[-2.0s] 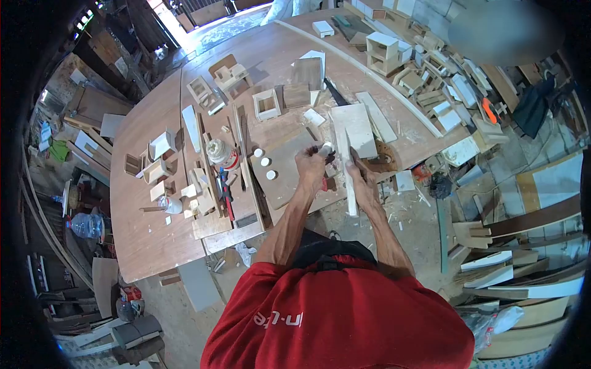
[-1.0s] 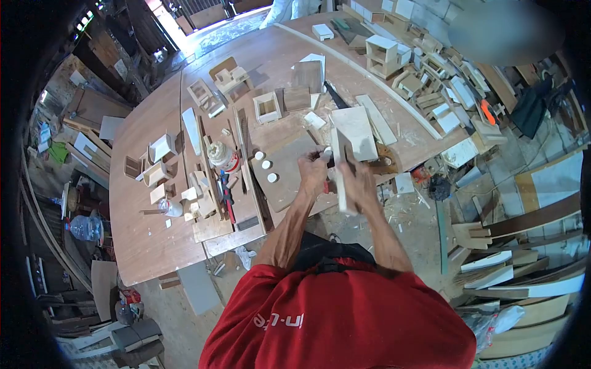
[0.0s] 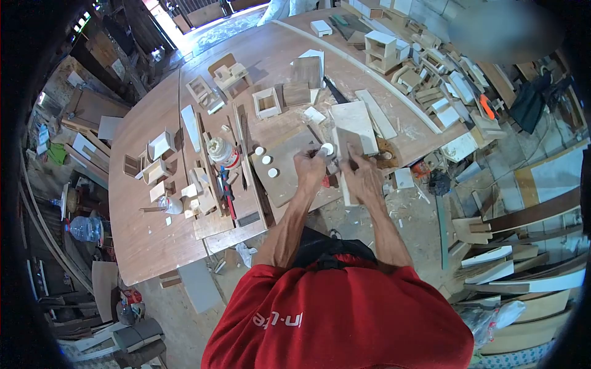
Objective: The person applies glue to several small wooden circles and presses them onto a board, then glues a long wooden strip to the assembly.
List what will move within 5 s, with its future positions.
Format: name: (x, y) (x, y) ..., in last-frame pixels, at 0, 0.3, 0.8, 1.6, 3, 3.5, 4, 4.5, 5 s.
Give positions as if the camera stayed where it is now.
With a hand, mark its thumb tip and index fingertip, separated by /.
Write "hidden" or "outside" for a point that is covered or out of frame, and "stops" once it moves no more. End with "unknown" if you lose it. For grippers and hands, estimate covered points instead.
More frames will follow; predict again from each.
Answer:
long wooden sanding block: (347, 167) (349, 171) (351, 165) (364, 167) (357, 172) (351, 166) (350, 177) (352, 164) (354, 174)
small wooden disc: (327, 149) (326, 147) (333, 154) (334, 149) (327, 146) (325, 152) (324, 151) (335, 162) (334, 152)
left hand: (325, 150)/(328, 148) (323, 149)/(325, 144) (333, 152)/(336, 148) (335, 150)/(338, 148) (326, 146)/(328, 141) (324, 150)/(325, 147) (324, 151)/(326, 149) (334, 161)/(336, 156) (332, 155)/(335, 149)
right hand: (344, 165)/(357, 150) (349, 164)/(355, 154) (348, 154)/(354, 149) (364, 154)/(360, 150) (359, 161)/(352, 164) (346, 164)/(357, 149) (352, 169)/(347, 169) (347, 151)/(353, 151) (362, 160)/(343, 166)

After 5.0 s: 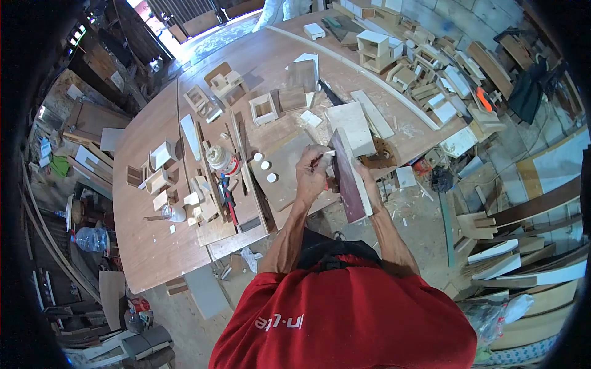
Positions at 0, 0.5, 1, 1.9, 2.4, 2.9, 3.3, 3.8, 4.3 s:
long wooden sanding block: (350, 175) (348, 177) (341, 182) (344, 187) (354, 180) (345, 163) (348, 179) (334, 171) (323, 167)
small wooden disc: (329, 154) (328, 158) (326, 162) (320, 161) (330, 161) (332, 156) (327, 150) (320, 151) (312, 161)
left hand: (327, 157)/(330, 151) (330, 159)/(330, 154) (326, 163)/(328, 161) (323, 160)/(328, 157) (328, 159)/(331, 157) (329, 157)/(333, 154) (327, 151)/(328, 147) (318, 152)/(319, 152) (311, 159)/(314, 156)
right hand: (357, 161)/(339, 167) (357, 162)/(335, 170) (336, 174)/(343, 167) (339, 181)/(346, 167) (355, 163)/(346, 176) (344, 153)/(347, 164) (350, 166)/(338, 175) (332, 161)/(336, 162) (321, 156)/(332, 149)

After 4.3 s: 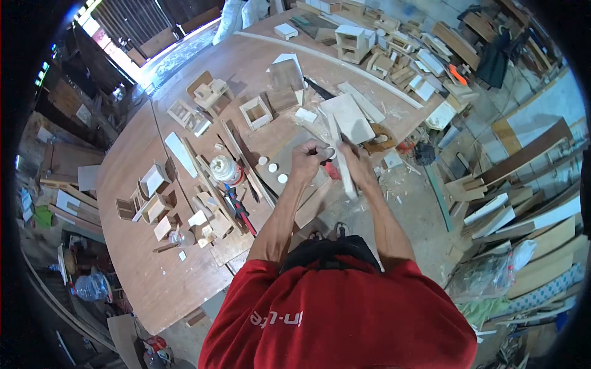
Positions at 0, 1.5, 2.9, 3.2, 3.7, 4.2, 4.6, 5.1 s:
long wooden sanding block: (342, 156) (344, 165) (332, 172) (338, 163) (338, 167) (340, 163) (338, 169) (333, 171)
left hand: (328, 151)/(330, 147) (327, 152)/(331, 150) (318, 151)/(323, 152) (322, 153)/(327, 154) (322, 157)/(325, 156) (320, 158)/(323, 156) (319, 159)/(321, 157) (316, 161)/(321, 161)
right hand: (341, 145)/(345, 139) (347, 151)/(335, 162) (331, 158)/(334, 152) (336, 149)/(330, 161) (339, 154)/(330, 164) (340, 152)/(333, 162) (341, 153)/(331, 165) (332, 171)/(338, 160)

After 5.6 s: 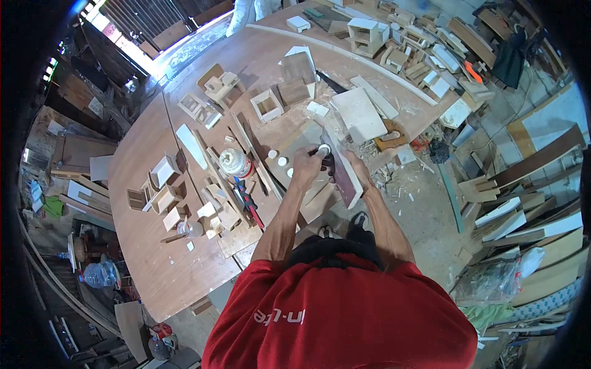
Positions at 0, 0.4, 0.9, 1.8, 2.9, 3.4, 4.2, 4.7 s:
long wooden sanding block: (342, 168) (328, 171) (350, 175) (363, 181) (338, 182) (342, 180) (340, 172) (341, 167)
small wooden disc: (324, 149) (312, 147) (295, 152) stops
small wooden disc: (290, 173) (290, 173) (292, 172) (296, 171) (316, 151) (327, 152) (329, 151) (326, 147)
left hand: (323, 150)/(327, 152) (313, 146)/(318, 148) (292, 155)/(291, 148) (297, 176)/(294, 167) (318, 152)/(320, 151) (325, 149)/(328, 146) (334, 151)/(338, 144) (326, 146)/(332, 141)
right hand: (344, 148)/(333, 163) (327, 165)/(333, 151) (352, 161)/(347, 164) (370, 171)/(360, 175) (338, 173)/(335, 170) (351, 167)/(334, 172) (341, 162)/(349, 153) (342, 159)/(350, 146)

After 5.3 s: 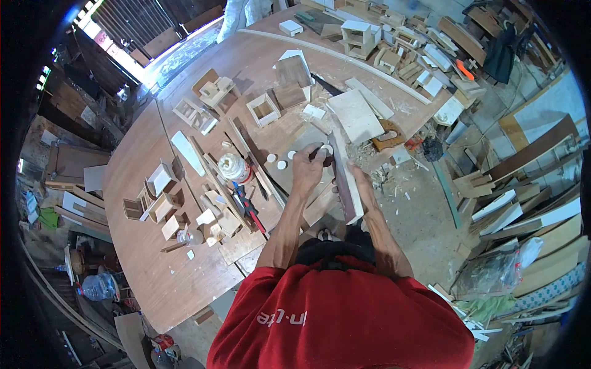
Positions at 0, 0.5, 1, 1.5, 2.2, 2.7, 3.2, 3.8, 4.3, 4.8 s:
left hand: (322, 151)/(324, 146) (326, 153)/(330, 152) (322, 155)/(324, 155) (321, 159)/(324, 156) (324, 154)/(327, 152) (320, 149)/(325, 149) (328, 155)/(333, 157) (327, 147)/(330, 147) (330, 155)/(333, 156) (331, 152)/(333, 150)
right hand: (348, 163)/(338, 167) (343, 163)/(350, 153) (337, 161)/(346, 151) (341, 160)/(334, 159) (348, 158)/(334, 167) (335, 173)/(344, 156) (348, 151)/(339, 163) (352, 153)/(342, 162) (343, 163)/(348, 149) (351, 151)/(340, 163)

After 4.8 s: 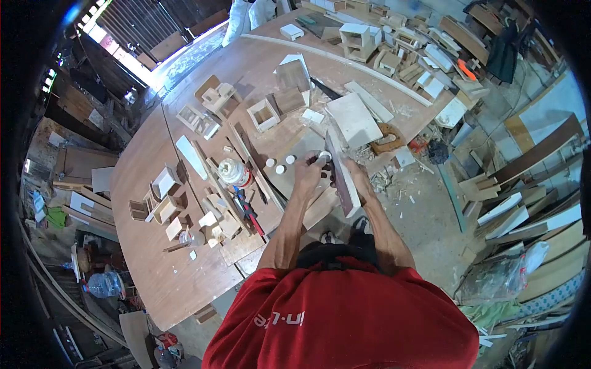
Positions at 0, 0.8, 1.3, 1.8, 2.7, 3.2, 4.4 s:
long wooden sanding block: (342, 172) (343, 176) (326, 183) (335, 175) (339, 174) (338, 178) (335, 173)
small wooden disc: (325, 156) (324, 153) (313, 157) (319, 157) (323, 156) (317, 150) (321, 158)
left hand: (325, 158)/(328, 155) (321, 153)/(325, 152) (314, 154)/(319, 157) (320, 158)/(325, 158) (324, 155)/(327, 154) (317, 150)/(317, 147) (320, 158)/(324, 160)
right hand: (345, 156)/(335, 168) (345, 158)/(336, 171) (328, 176)/(334, 163) (334, 164)/(331, 169) (342, 159)/(333, 170) (341, 163)/(331, 173) (331, 162)/(339, 152)

